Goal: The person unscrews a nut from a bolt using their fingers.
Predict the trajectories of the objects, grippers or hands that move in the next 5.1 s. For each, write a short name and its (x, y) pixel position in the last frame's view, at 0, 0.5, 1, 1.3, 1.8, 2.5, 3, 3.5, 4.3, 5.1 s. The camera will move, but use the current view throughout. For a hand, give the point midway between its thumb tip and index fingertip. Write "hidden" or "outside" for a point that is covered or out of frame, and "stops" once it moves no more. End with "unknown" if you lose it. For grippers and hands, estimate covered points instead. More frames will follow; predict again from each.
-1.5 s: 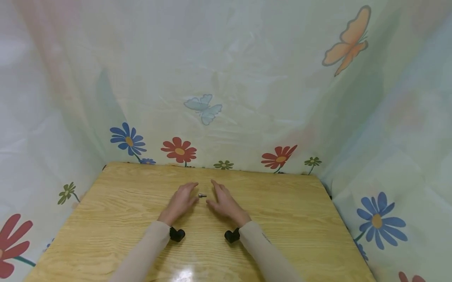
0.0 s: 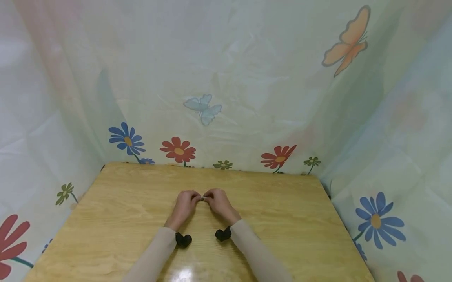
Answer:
small metal bolt: (202, 198) (206, 201) (212, 204) (218, 209) (221, 211) stops
small metal nut: (202, 198) (206, 201) (213, 204) (219, 209) (223, 211) stops
left hand: (211, 197) (216, 200) (223, 205) (228, 209) (231, 211) stops
right hand: (214, 197) (218, 200) (224, 204) (230, 208) (234, 211) stops

